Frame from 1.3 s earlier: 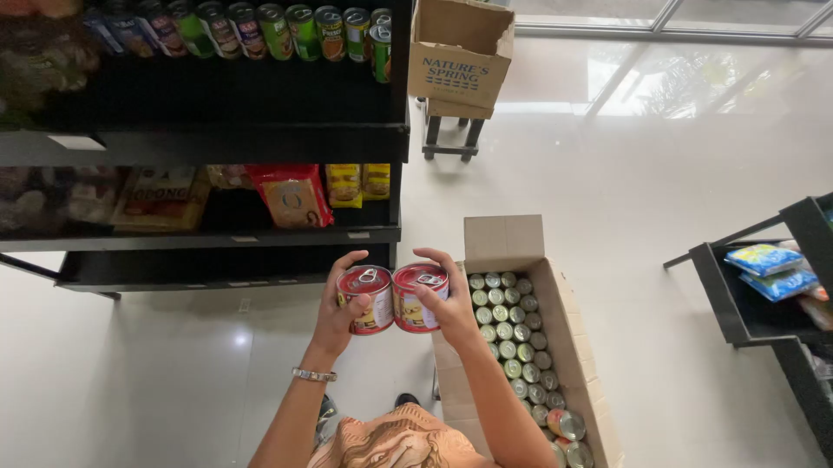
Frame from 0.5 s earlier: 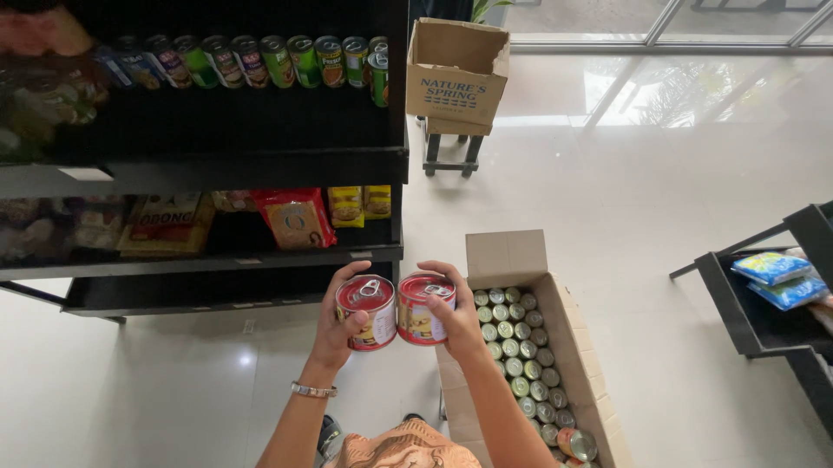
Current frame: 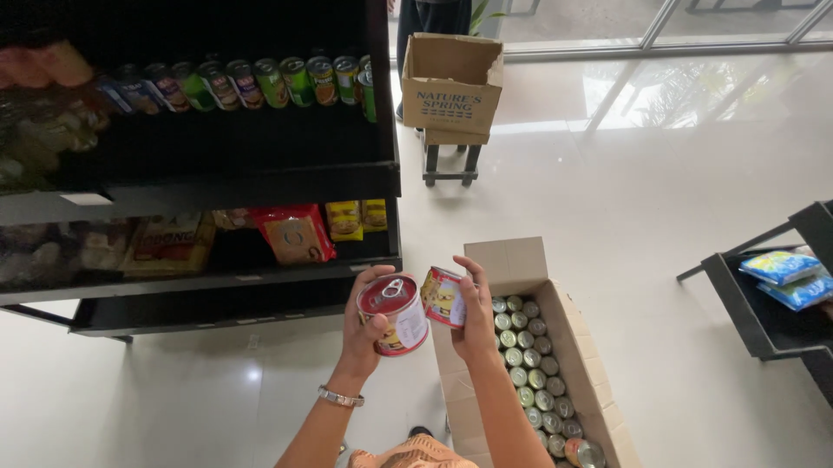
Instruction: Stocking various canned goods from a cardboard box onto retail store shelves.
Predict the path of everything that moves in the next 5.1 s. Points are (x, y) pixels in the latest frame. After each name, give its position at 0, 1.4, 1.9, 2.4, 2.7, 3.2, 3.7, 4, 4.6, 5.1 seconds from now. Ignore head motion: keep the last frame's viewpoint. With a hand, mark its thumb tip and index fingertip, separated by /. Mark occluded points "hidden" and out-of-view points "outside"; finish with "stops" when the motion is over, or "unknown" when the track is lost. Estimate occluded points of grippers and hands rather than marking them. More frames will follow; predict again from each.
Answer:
red pull-tab can: (394, 313) (417, 274) (300, 298) outside outside outside outside outside outside outside
red pull-tab can: (445, 296) (425, 326) (317, 345) hidden hidden hidden hidden hidden hidden outside
left hand: (384, 321)/(389, 272) (429, 313)/(410, 256) (328, 327)/(291, 281) (6, 457)/outside outside outside outside outside outside outside
right hand: (465, 278)/(458, 260) (449, 313)/(450, 249) (329, 319)/(314, 255) outside outside outside outside outside outside outside

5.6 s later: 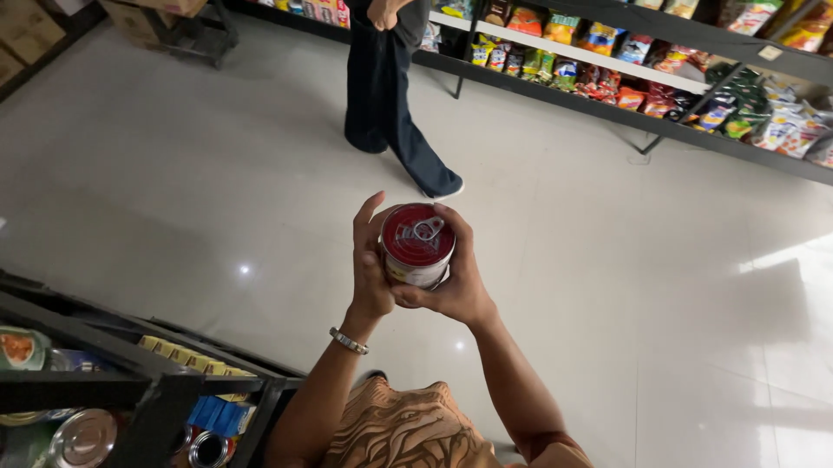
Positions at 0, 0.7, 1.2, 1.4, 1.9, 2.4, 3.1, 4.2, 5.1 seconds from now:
red pull-tab can: (416, 243) (347, 199) (361, 170) (407, 138) (563, 69) (651, 73) outside outside outside
red pull-tab can: hidden hidden (362, 213) (409, 178) (539, 104) (628, 67) (799, 211) outside outside
left hand: (361, 260)/(391, 206) (295, 210)/(312, 164) (309, 171)/(321, 135) (360, 129)/(372, 99) (522, 48)/(534, 39) (640, 16)/(654, 24) outside outside outside
right hand: (396, 297)/(442, 208) (342, 256)/(367, 162) (364, 217)/(375, 131) (417, 182)/(416, 100) (563, 99)/(582, 40) (634, 91)/(685, 64) (820, 214)/outside outside outside

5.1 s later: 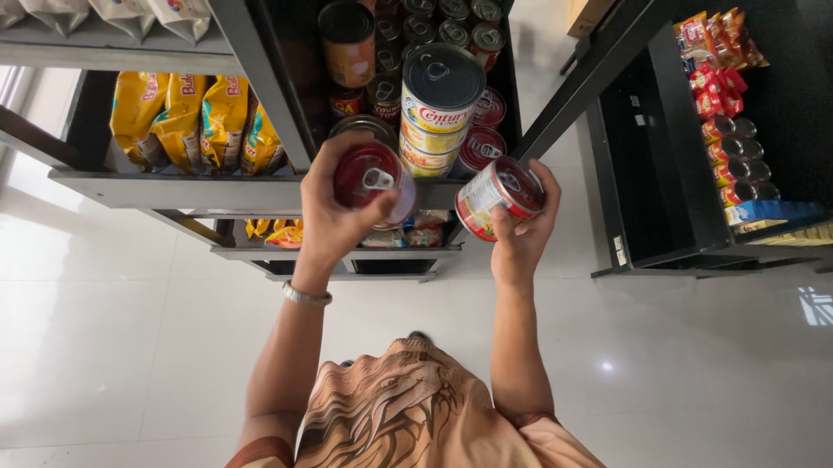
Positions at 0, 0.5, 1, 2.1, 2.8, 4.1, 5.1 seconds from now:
red pull-tab can: (500, 199) (530, 244) (657, 336) outside outside (688, 237) (551, 6)
red pull-tab can: (374, 185) (491, 214) (690, 298) outside outside outside outside
left hand: (392, 194)/(366, 138) (483, 242)/(457, 176) (644, 337)/(624, 218) outside outside (795, 228)/(797, 291) (503, 81)/(498, 72)
right hand: (497, 212)/(536, 166) (538, 266)/(554, 206) (682, 351)/(682, 310) outside outside (707, 239)/(664, 250) (571, 19)/outside

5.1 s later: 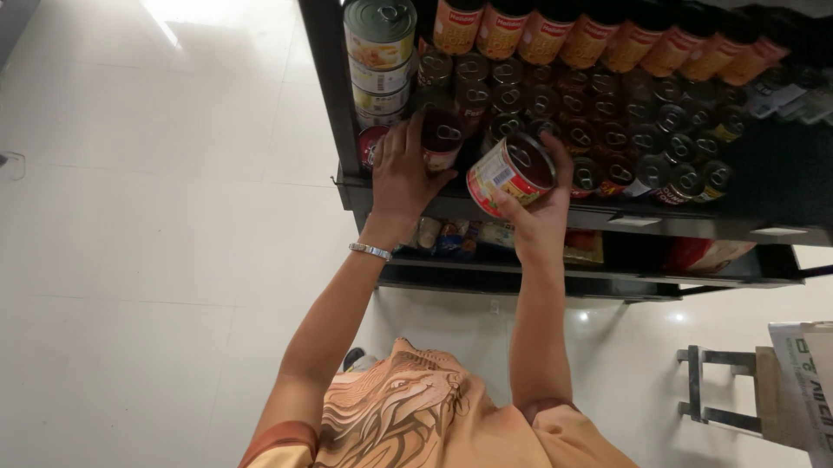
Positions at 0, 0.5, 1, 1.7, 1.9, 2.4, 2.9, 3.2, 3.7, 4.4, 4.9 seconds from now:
red pull-tab can: (510, 175) (449, 131) (387, 107) (383, 100) (380, 107) (384, 127) (384, 137) (387, 133) (388, 133) (383, 142) (383, 142)
red pull-tab can: (439, 139) (397, 147) (397, 147) (397, 147) (397, 147) (397, 147) (397, 147) (397, 147) (404, 139) (421, 147) (489, 177)
left hand: (451, 173)/(419, 110) (358, 178)/(347, 158) (380, 151)/(355, 111) (379, 144)/(352, 111) (380, 148)/(347, 113) (384, 163)/(356, 131) (385, 168)/(351, 132) (383, 168)/(352, 118) (381, 171)/(349, 120) (377, 193)/(348, 167) (646, 317)/(646, 295)
right hand: (495, 195)/(544, 139) (435, 149)/(478, 95) (366, 140)/(387, 79) (378, 143)/(386, 75) (380, 145)/(385, 83) (382, 162)/(385, 107) (381, 172)/(380, 112) (399, 161)/(402, 99) (405, 165)/(422, 93) (419, 184)/(448, 121) (647, 322)/(692, 287)

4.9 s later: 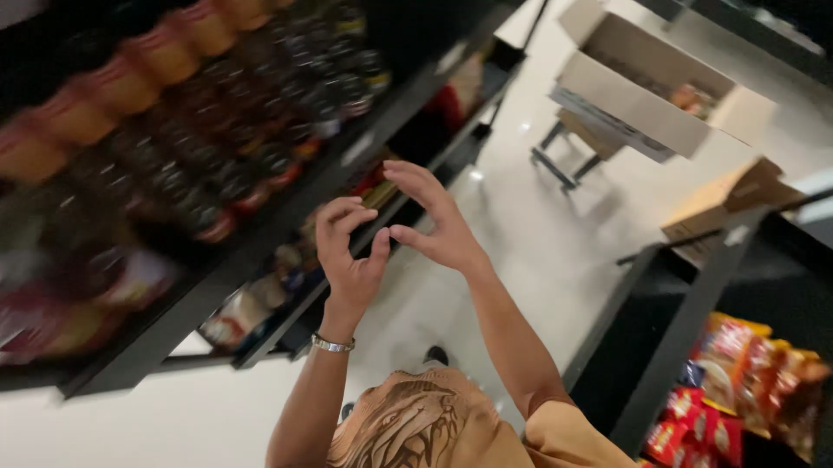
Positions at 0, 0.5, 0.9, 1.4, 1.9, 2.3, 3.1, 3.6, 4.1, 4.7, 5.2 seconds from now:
yellow and peach labeled can: (685, 96) (685, 96) (685, 96) (685, 96) (685, 96) (685, 96) (687, 100) (669, 99) (669, 47) (638, 80) (593, 208)
orange can with red band: hidden hidden (714, 97) (714, 97) (714, 97) (714, 97) (719, 98) (708, 108) (704, 65) (661, 53) (597, 167)
left hand: (386, 229)/(372, 213) (652, 169)/(615, 133) (716, 76)/outside (725, 18)/(736, 4) (710, 48)/(708, 41) (713, 55)/(708, 45) (699, 99)/(712, 89) (678, 92)/(693, 85) (694, 25)/(677, 16) (676, 49)/(645, 47) (634, 189)/(593, 185)
right hand: (389, 232)/(389, 177) (642, 166)/(645, 104) (715, 66)/outside (701, 42)/(714, 25) (715, 85)/(714, 82) (722, 88)/(722, 90) (705, 97)/(728, 89) (713, 100)/(717, 100) (708, 65)/(727, 50) (693, 11)/(648, 21) (605, 135)/(571, 143)

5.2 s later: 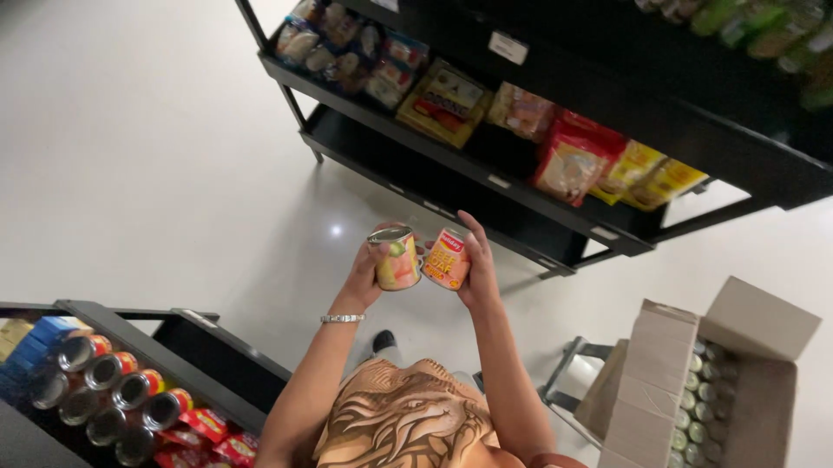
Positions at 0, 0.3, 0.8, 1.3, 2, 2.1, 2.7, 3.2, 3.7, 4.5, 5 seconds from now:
yellow and peach labeled can: (394, 257) (350, 222) (358, 135) (389, 81) outside outside hidden hidden hidden hidden hidden
orange can with red band: (448, 259) (404, 223) (410, 131) (439, 81) outside outside hidden hidden hidden hidden hidden
left hand: (385, 247)/(402, 228) (329, 203)/(341, 179) (350, 110)/(350, 87) (392, 61)/(383, 24) outside outside (562, 114)/(586, 77) (708, 416)/(746, 412) (720, 465)/(741, 467) (660, 445)/(669, 445) outside
right hand: (469, 236)/(461, 215) (421, 192)/(414, 175) (405, 113)/(420, 83) (426, 58)/(459, 27) outside outside (593, 147)/(624, 138) (685, 462)/outside outside outside outside

